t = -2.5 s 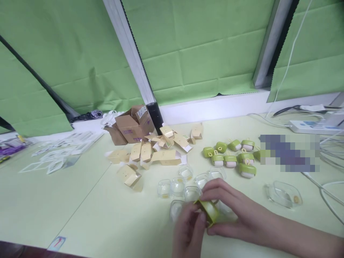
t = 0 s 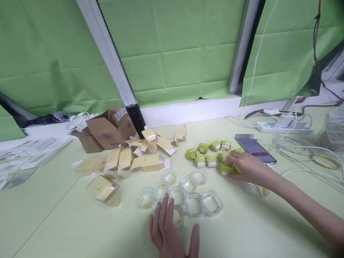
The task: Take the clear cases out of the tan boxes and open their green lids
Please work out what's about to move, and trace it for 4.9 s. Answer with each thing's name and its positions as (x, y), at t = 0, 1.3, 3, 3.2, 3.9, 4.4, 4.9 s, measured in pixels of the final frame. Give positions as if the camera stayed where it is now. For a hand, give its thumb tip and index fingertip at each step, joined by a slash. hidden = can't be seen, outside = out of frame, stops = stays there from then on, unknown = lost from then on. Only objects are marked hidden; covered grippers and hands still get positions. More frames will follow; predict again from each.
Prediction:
green lid: (226, 168) (206, 227) (237, 252) (237, 177) (219, 186) (220, 192) (221, 190)
white egg-shaped insert: (225, 173) (203, 235) outside (209, 207) (215, 201) stops
yellow plastic loop: hidden hidden hidden (249, 178) (226, 185) (228, 188) (229, 191)
left hand: (184, 222)/(172, 201) (212, 234)/(202, 223) (227, 245)/(217, 213) (219, 224)/(214, 203) (223, 190)/(221, 186) (227, 199)/(226, 192) (226, 196)/(226, 192)
right hand: (228, 171)/(231, 169) (227, 245)/(197, 228) outside/(227, 237) (236, 197)/(233, 174) (226, 189)/(219, 182) (227, 204)/(223, 198) (225, 194)/(226, 195)

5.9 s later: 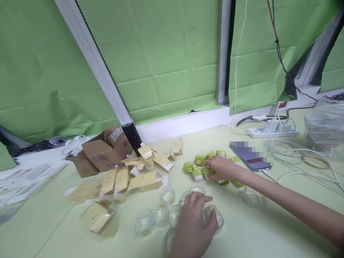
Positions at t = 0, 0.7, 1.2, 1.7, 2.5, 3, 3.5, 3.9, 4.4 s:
green lid: (209, 171) (205, 193) (207, 218) (207, 205) (196, 207) (200, 215) (201, 217) (215, 191) (215, 179)
white egg-shaped insert: (207, 184) (201, 200) (206, 227) (197, 227) (196, 229) (196, 229) (196, 229) (196, 229) hidden
yellow plastic loop: hidden (209, 183) hidden hidden (204, 200) (208, 207) (202, 209) (198, 211) (192, 213)
left hand: (212, 213)/(214, 203) (200, 193)/(204, 195) (214, 224)/(196, 207) (206, 234)/(196, 214) (200, 204)/(204, 202) (206, 212)/(207, 209) (199, 217)/(196, 218) (195, 213)/(195, 213) (194, 217)/(196, 212)
right hand: (209, 175)/(206, 169) (215, 205)/(204, 185) (219, 232)/(196, 219) (219, 219)/(201, 200) (210, 207)/(200, 197) (209, 212)/(204, 211) (215, 214)/(206, 203) (217, 205)/(203, 185) (200, 176)/(200, 170)

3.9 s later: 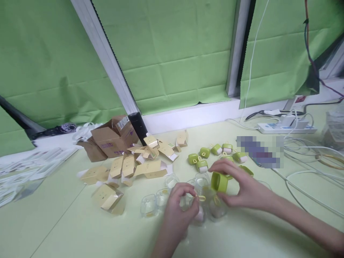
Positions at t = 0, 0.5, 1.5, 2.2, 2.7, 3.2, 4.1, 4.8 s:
green lid: (219, 182) (220, 172) stops
green lid: (202, 165) (202, 165) (212, 212) (274, 166) (275, 184) (239, 173) (238, 174) (235, 175)
white egg-shaped insert: (203, 169) (203, 169) (205, 218) (250, 188) (243, 192) (241, 195) stops
yellow plastic loop: hidden hidden hidden hidden hidden (246, 168) (244, 171) (239, 175)
left hand: (199, 201)/(199, 201) (197, 204)/(199, 200) (217, 225)/(210, 201) (267, 206)/(255, 187) (258, 202)/(253, 190) (240, 166)/(247, 177) (245, 171)/(249, 171) (244, 178)/(243, 179)
right hand: (221, 195)/(208, 175) (205, 167)/(204, 162) (223, 228)/(201, 188) (269, 177)/(265, 156) (273, 192)/(260, 172) (251, 171)/(242, 159) (246, 172)/(243, 177) (241, 188)/(234, 169)

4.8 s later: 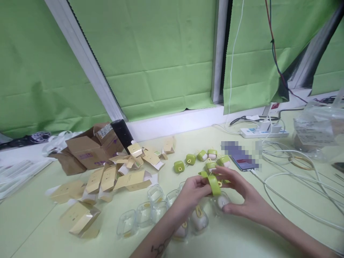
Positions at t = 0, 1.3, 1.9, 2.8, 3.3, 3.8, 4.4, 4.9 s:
green lid: (214, 185) (255, 190) stops
green lid: (223, 161) (211, 162) (192, 201) (176, 192) (189, 165) (180, 170) (179, 184) (185, 167)
white egg-shaped insert: (227, 164) (204, 164) (187, 210) (168, 198) (186, 190) stops
yellow plastic loop: (219, 184) (221, 201) stops
yellow plastic loop: hidden (218, 158) hidden hidden hidden (186, 164) (185, 176) (181, 177)
left hand: (222, 188)/(222, 188) (199, 172)/(207, 176) (198, 213)/(187, 200) (178, 208)/(173, 178) (191, 191)/(187, 176) (175, 169)/(182, 171) (180, 182)/(184, 182) (182, 178)/(184, 182)
right hand: (220, 198)/(214, 178) (211, 170)/(204, 158) (205, 223)/(175, 202) (183, 201)/(160, 191) (187, 177)/(181, 159) (184, 165)/(180, 160) (180, 179)/(182, 181) (188, 177)/(182, 159)

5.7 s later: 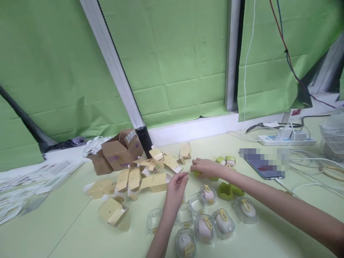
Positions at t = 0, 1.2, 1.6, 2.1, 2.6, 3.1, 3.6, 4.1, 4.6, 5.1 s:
green lid: (197, 171) (195, 179) (196, 184) (206, 167) (197, 177) (196, 179) (195, 184) (198, 170) (188, 179) (188, 179)
green lid: (209, 162) (209, 162) (209, 162) (209, 162) (209, 162) (209, 162) (209, 163) (208, 163) (208, 163) (192, 178)
white egg-shaped insert: hidden (194, 187) (192, 191) (195, 196) (197, 203) stops
yellow plastic loop: hidden hidden hidden (212, 165) (201, 174) (198, 173) (200, 179) (186, 208) (185, 217) (185, 217)
left hand: (190, 176)/(188, 174) (201, 183)/(198, 172) (199, 190)/(197, 179) (199, 202)/(195, 190) (195, 181)/(198, 181) (196, 182)/(198, 183) (197, 184)/(199, 183) (182, 208)/(185, 206) (182, 192)/(185, 191) (182, 173)/(190, 179)
right hand: (201, 177)/(192, 172) (201, 190)/(193, 179) (207, 189)/(189, 181) (210, 172)/(202, 159) (202, 183)/(194, 172) (198, 176)/(195, 173) (197, 182)/(200, 183) (201, 178)/(194, 167) (200, 164)/(198, 160) (201, 187)/(182, 160)

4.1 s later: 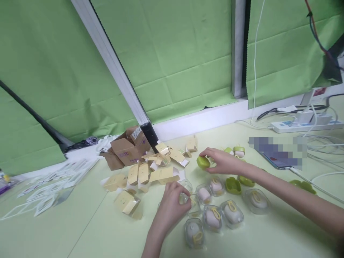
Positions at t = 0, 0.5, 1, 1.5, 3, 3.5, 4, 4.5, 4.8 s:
green lid: (203, 163) (194, 172) stops
green lid: (214, 154) (214, 155) (197, 172) (191, 177) (188, 177) (199, 165) (192, 177) (193, 181) (195, 181)
white egg-shaped insert: hidden hidden (189, 173) (183, 178) (183, 183) (188, 194) (193, 202) stops
yellow plastic loop: (192, 200) (192, 208) (192, 208) (192, 208) hidden hidden hidden hidden hidden
yellow plastic loop: hidden hidden (203, 170) hidden hidden hidden (197, 173) (199, 178) (200, 177)
left hand: (189, 200)/(191, 198) (188, 185)/(191, 184) (186, 167)/(196, 172) (193, 174)/(193, 168) (192, 181)/(191, 178) (192, 202)/(191, 191) (192, 174)/(195, 170) (196, 181)/(196, 178) (200, 181)/(200, 177)
right hand: (207, 170)/(200, 159) (206, 156)/(204, 152) (206, 180)/(185, 154) (198, 185)/(182, 174) (197, 188)/(182, 178) (204, 173)/(194, 159) (200, 179)/(191, 166) (198, 178)/(203, 182) (197, 185)/(192, 176)

